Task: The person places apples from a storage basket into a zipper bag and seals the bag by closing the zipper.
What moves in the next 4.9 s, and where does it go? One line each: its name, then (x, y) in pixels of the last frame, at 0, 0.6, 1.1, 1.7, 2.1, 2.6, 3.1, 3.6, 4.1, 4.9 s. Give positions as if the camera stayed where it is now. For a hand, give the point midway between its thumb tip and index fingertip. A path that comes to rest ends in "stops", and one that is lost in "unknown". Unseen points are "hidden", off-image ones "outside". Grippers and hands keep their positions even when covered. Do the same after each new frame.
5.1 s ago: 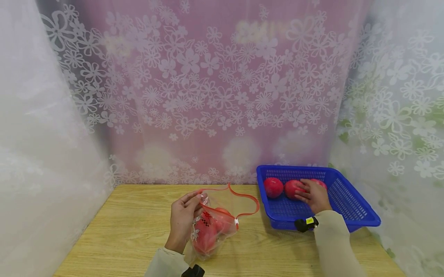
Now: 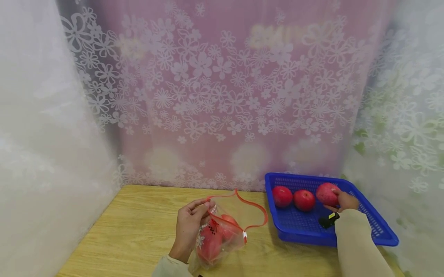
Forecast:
large streaked red apple: (328, 195) (328, 195) (327, 194) (321, 196) (317, 199) (307, 200) (297, 203) (284, 205) (267, 208) (254, 214)
right hand: (342, 190) (338, 188) (336, 187) (331, 189) (328, 193) (318, 191) (308, 194) (296, 197) (278, 199) (259, 202)

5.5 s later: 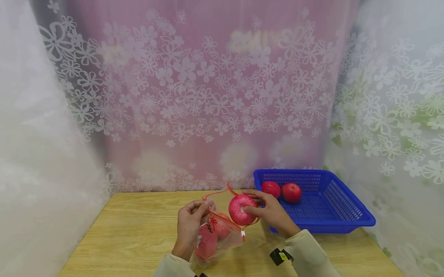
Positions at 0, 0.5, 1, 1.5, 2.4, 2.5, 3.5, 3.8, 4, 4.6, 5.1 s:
large streaked red apple: (243, 209) (231, 233) stops
right hand: (246, 199) (252, 196) (260, 191) (267, 187) (278, 181) (279, 181) (296, 173) (299, 173) (301, 175) (302, 176) (304, 178)

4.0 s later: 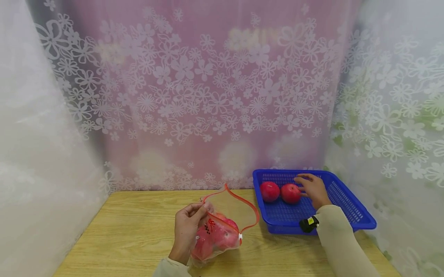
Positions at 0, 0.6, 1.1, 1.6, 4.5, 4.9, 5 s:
right hand: (300, 176) (302, 176) (303, 179) (307, 183) unknown

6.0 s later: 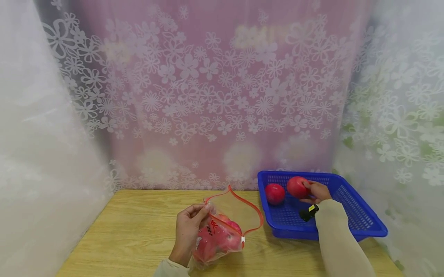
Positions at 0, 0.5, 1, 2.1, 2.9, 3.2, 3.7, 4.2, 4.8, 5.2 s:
smooth red apple: (298, 188) (297, 187) (295, 187) (293, 194) (278, 198) (271, 200) (257, 201) (241, 206) (232, 205) (215, 217)
right hand: (310, 181) (309, 181) (307, 180) (305, 185) (290, 188) (283, 189) (267, 189) (251, 192) (240, 193) (244, 189)

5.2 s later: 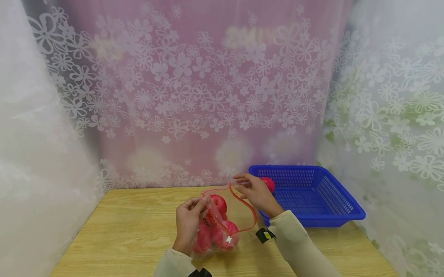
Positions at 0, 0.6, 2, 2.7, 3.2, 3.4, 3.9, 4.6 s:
right hand: (239, 182) (247, 177) (266, 169) (274, 168) (278, 171) (279, 171) (280, 173) (275, 180)

